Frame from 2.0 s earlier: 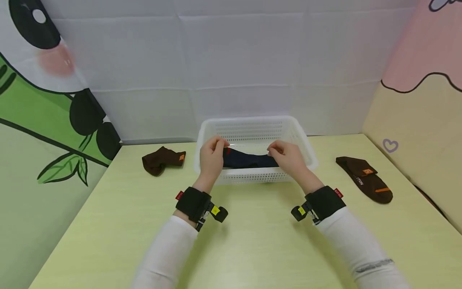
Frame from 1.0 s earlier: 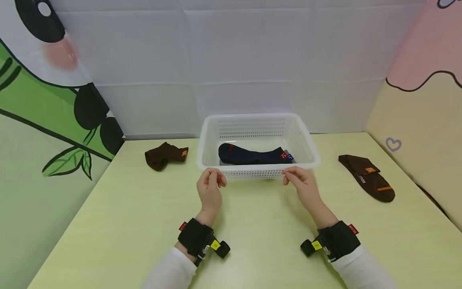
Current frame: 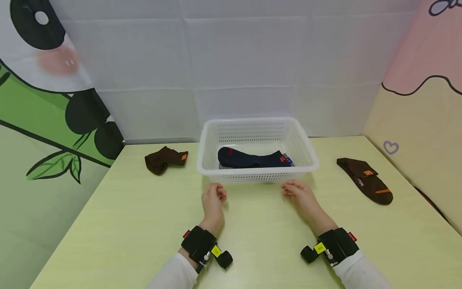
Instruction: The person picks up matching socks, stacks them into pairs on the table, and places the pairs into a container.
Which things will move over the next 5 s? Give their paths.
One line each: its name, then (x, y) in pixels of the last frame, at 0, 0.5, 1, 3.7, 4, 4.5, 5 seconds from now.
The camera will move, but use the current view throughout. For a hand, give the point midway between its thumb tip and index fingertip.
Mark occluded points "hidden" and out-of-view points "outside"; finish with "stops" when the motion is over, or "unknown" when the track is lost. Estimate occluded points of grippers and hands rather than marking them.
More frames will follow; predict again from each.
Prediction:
brown sock with orange marks: (365, 180) (365, 180) (365, 180) (358, 193) (355, 200) (349, 206) (339, 212)
right hand: (278, 185) (275, 187) (293, 175) (349, 196) (348, 201) (344, 208) (334, 214)

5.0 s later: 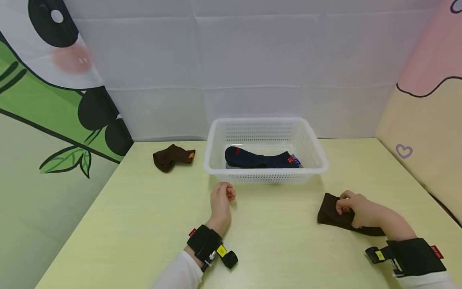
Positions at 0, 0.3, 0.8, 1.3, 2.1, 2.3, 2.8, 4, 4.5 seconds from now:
brown sock with orange marks: (349, 215) (344, 218) (331, 221) (318, 221) (300, 218) (298, 217) (293, 217) (275, 215) (267, 215)
left hand: (224, 186) (223, 186) (223, 186) (223, 186) (224, 186) (224, 186) (224, 185) (249, 197) (251, 201)
right hand: (343, 218) (337, 221) (324, 225) (311, 224) (294, 221) (293, 220) (289, 220) (269, 217) (262, 217)

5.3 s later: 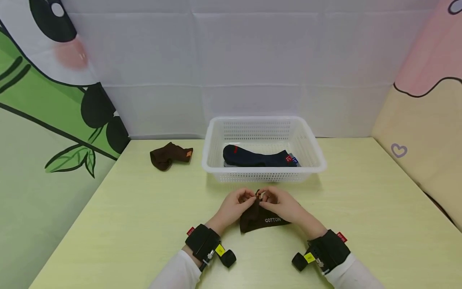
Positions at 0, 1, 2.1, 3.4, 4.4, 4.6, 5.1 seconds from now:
brown sock with orange marks: (264, 214) (270, 213) (271, 211) (275, 212) (260, 215) (257, 214) (252, 212)
left hand: (249, 197) (240, 195) (228, 192) (247, 196) (252, 196) (255, 198) (254, 203)
right hand: (252, 199) (271, 199) (295, 208) (288, 206) (259, 211) (256, 209) (250, 206)

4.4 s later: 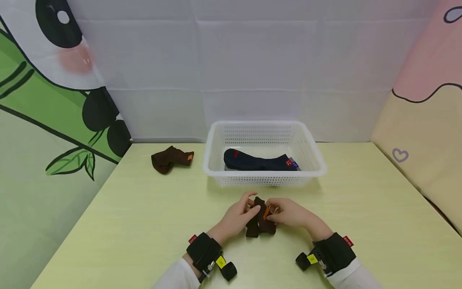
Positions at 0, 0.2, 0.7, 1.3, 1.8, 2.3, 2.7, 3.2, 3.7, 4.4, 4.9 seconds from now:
brown sock with orange marks: (261, 218) (257, 218) (252, 216) (254, 213) (259, 206) (264, 208) (266, 208) (265, 207) (265, 205) stops
left hand: (253, 199) (255, 201) (255, 206) (249, 200) (244, 193) (241, 194) (234, 190) (232, 192) (227, 191) (224, 192) (223, 194)
right hand: (259, 214) (256, 213) (250, 210) (256, 212) (262, 202) (268, 194) (274, 191) (280, 190) (284, 191) (289, 192) (291, 191)

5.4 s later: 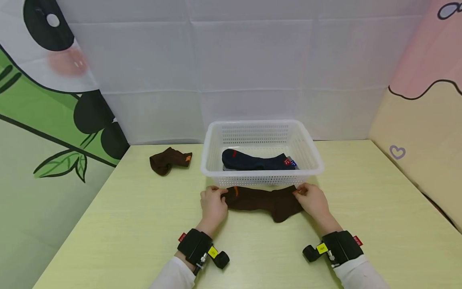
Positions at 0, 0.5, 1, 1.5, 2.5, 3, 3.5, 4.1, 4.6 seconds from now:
brown sock with orange marks: (169, 159) (169, 159) (169, 159) (169, 159) (174, 157) (171, 159) (169, 161) (168, 164) (164, 172)
left hand: (219, 194) (217, 192) (202, 186) (196, 181) (168, 155) (169, 158) (174, 166) (174, 172) (173, 181)
right hand: (289, 192) (291, 190) (297, 185) stops

